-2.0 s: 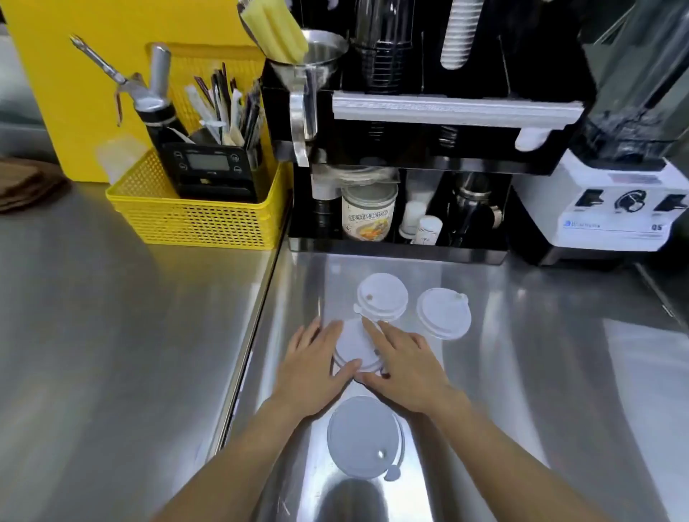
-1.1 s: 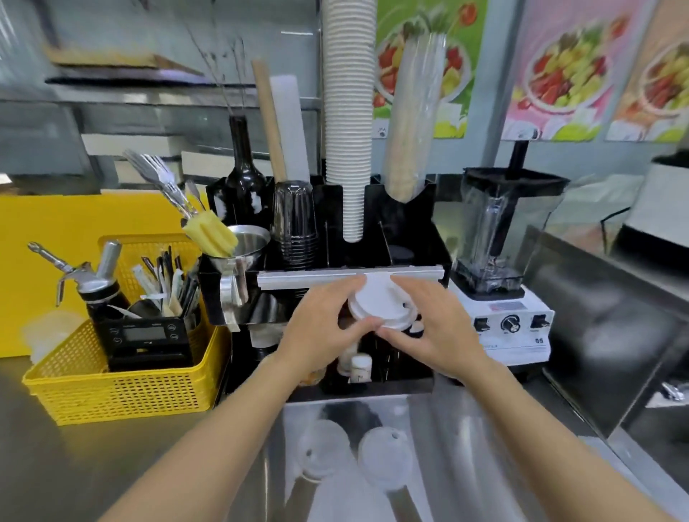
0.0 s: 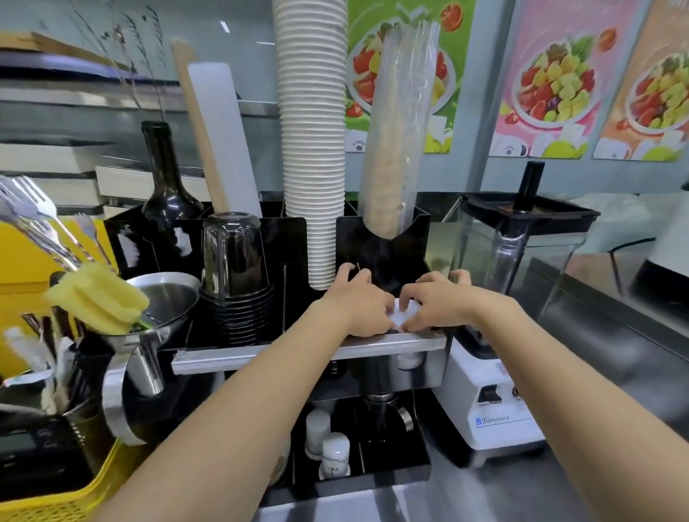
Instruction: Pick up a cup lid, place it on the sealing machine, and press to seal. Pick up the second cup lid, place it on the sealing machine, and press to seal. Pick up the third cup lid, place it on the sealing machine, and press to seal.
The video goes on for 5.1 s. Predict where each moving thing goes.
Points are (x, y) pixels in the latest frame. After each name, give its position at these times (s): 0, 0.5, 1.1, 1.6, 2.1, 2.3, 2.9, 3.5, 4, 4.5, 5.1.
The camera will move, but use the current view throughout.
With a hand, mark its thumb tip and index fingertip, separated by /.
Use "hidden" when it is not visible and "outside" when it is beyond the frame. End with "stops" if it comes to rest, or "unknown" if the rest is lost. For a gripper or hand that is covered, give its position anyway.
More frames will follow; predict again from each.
white plastic cup lid: (404, 314) (399, 324) (398, 330) (398, 330) (398, 330) hidden hidden hidden hidden hidden hidden
white plastic cup lid: outside outside outside outside (396, 436) (417, 345) (404, 308) (398, 320) (402, 333) stops
left hand: (393, 314)/(388, 315) (397, 308)/(397, 314) (374, 502)/(361, 439) outside (390, 490)/(371, 390) (410, 381)/(394, 299) (399, 314)/(387, 306) (403, 316)/(395, 311) (341, 512)/(339, 437) outside outside
right hand: (399, 323)/(402, 311) (397, 316)/(419, 331) (388, 502)/(404, 420) outside (390, 487)/(395, 415) (410, 389)/(415, 332) (396, 319)/(395, 303) (403, 310)/(401, 319) (368, 511)/(376, 407) outside outside

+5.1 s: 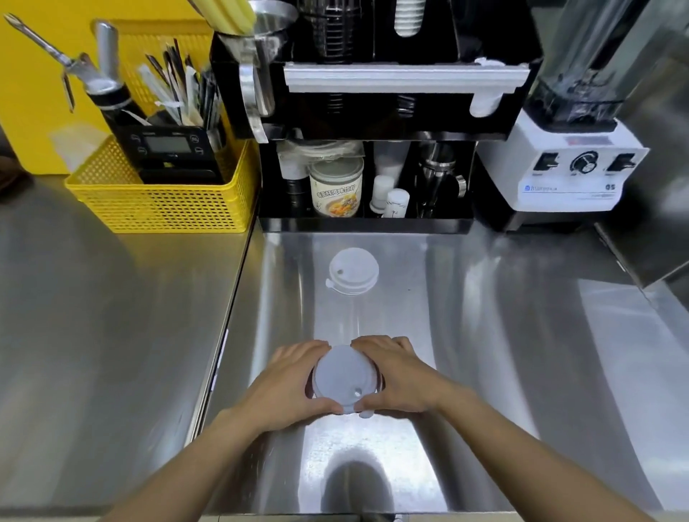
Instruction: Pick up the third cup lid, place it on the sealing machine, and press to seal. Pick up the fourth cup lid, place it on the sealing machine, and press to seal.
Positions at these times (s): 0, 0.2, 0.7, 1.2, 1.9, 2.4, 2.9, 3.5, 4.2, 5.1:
white plastic cup lid: (344, 377) (359, 346) (453, 156) (510, 7) (487, 61) (484, 63) (484, 63) (484, 63) hidden hidden
white plastic cup lid: (353, 270) (353, 270) (353, 270) (353, 270) (353, 270) (353, 270) (353, 270) (360, 261) (484, 53) (475, 75)
left hand: (349, 410)/(340, 343) (360, 370)/(353, 314) (435, 175)/(433, 134) (491, 18)/(494, 2) (490, 54)/(483, 69) (470, 76)/(469, 58) (366, 228)/(357, 196) (369, 268)/(365, 226) (489, 57)/outside (474, 44)/(473, 64)
right hand: (352, 405)/(347, 351) (363, 372)/(363, 321) (444, 182)/(465, 134) (502, 22)/outside (491, 56)/(495, 79) (511, 35)/(514, 11) (368, 234)/(376, 192) (366, 268)/(363, 232) (495, 58)/(496, 14) (485, 58)/(491, 64)

